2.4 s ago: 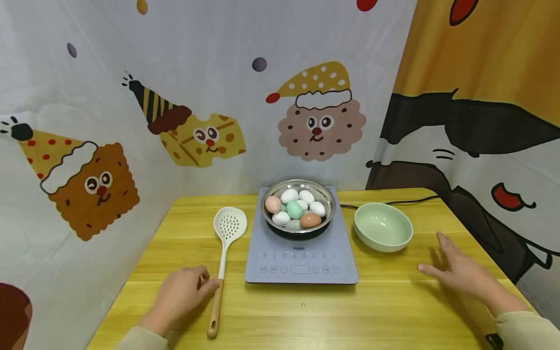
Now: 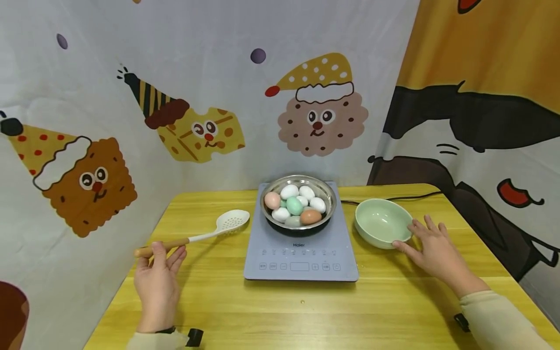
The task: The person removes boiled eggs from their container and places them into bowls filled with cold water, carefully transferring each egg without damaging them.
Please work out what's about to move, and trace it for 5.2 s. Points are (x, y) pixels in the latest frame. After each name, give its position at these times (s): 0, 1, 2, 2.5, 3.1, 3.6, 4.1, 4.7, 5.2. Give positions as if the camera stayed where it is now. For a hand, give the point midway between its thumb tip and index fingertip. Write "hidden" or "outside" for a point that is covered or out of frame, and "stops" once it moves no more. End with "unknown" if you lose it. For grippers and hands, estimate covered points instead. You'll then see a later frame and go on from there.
white slotted spoon with wooden handle: (201, 236) (198, 236) (249, 198) (268, 202) (278, 203) (271, 202) (266, 205) (267, 201) (298, 196)
brown egg: (311, 217) (311, 217) (311, 217) (311, 217) (316, 214) (318, 213) (317, 212) (320, 206) (350, 198)
left hand: (156, 243) (174, 233) (231, 200) (256, 209) (269, 208) (252, 192) (243, 195) (243, 190) (272, 186)

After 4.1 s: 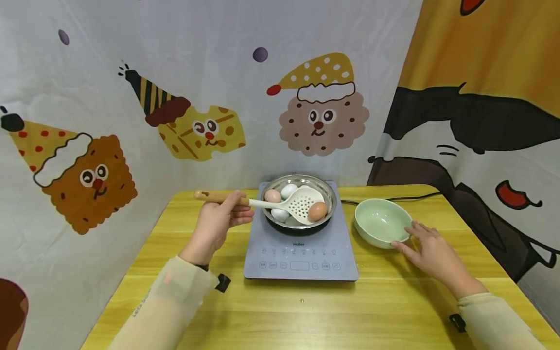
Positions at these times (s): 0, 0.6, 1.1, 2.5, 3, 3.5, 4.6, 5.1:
white slotted spoon with wooden handle: (267, 204) (268, 201) (299, 196) (360, 215) (362, 214) (315, 189) (247, 184) (244, 185)
brown egg: (318, 211) (321, 205) (352, 198) (393, 236) (381, 225) stops
left hand: (244, 194) (244, 189) (274, 185) (353, 209) (362, 222) (306, 203) (241, 195) (235, 183)

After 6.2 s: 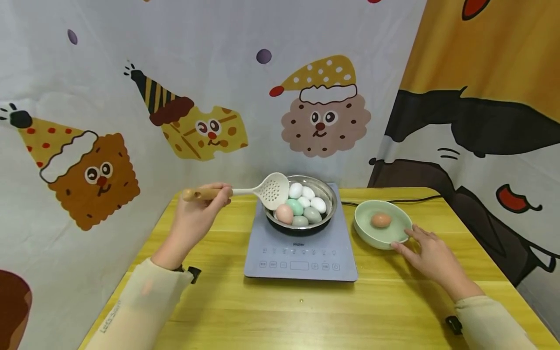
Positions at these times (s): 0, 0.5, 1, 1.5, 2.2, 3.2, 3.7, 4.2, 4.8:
white slotted spoon with wooden handle: (244, 191) (249, 190) (247, 193) (255, 195) (252, 183) (275, 194) (283, 190) (279, 185) (271, 192)
pale pink egg: (283, 213) (284, 213) (284, 213) (288, 215) (297, 215) (319, 210) (324, 207) (325, 204) (323, 198)
left hand: (232, 190) (235, 201) (234, 204) (242, 198) (235, 170) (265, 184) (273, 178) (263, 166) (248, 176)

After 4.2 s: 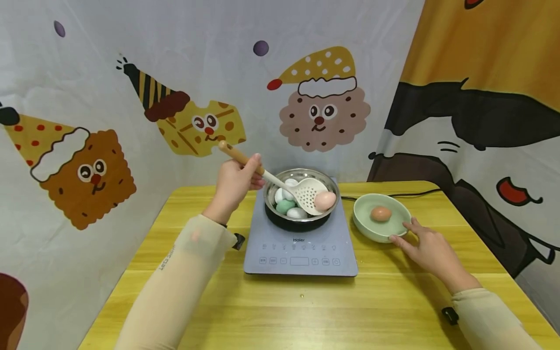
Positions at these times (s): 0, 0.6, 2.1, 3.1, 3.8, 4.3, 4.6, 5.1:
white slotted spoon with wooden handle: (278, 182) (270, 189) (341, 196) (254, 169) (250, 174) (254, 174) (264, 180) (268, 192)
pale pink egg: (325, 200) (323, 194) (388, 215) (375, 224) stops
left hand: (261, 162) (246, 172) (330, 179) (242, 162) (240, 167) (243, 164) (254, 181) (260, 195)

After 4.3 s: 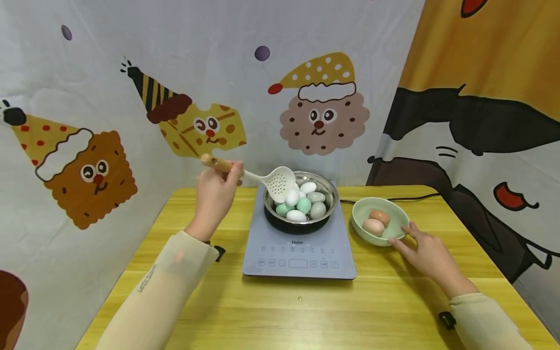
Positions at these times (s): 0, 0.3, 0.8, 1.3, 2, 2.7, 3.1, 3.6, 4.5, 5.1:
white slotted spoon with wooden handle: (255, 176) (264, 182) (267, 193) (243, 193) (269, 198) (286, 190) (276, 187) (273, 192) (309, 191) (334, 198)
white egg: (292, 196) (292, 198) (292, 204) (296, 205) (313, 212) (318, 209) (321, 208) (322, 204) (352, 196) (379, 212)
left hand: (244, 166) (255, 183) (260, 197) (227, 180) (264, 209) (281, 189) (261, 172) (248, 175) (280, 173) (313, 181)

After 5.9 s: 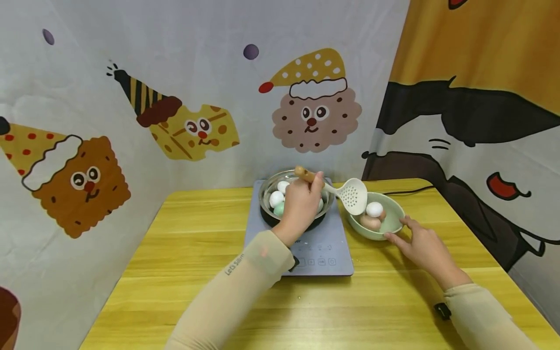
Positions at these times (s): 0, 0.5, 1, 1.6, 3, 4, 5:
white slotted spoon with wooden handle: (333, 190) (342, 191) (307, 178) (243, 180) (287, 211) (286, 197) (259, 185)
white egg: (374, 209) (379, 224) stops
white egg: (292, 216) (292, 216) (292, 216) (292, 216) hidden (297, 214) (305, 211)
left hand: (324, 181) (341, 184) (294, 174) (231, 179) (289, 228) (283, 194) (236, 163)

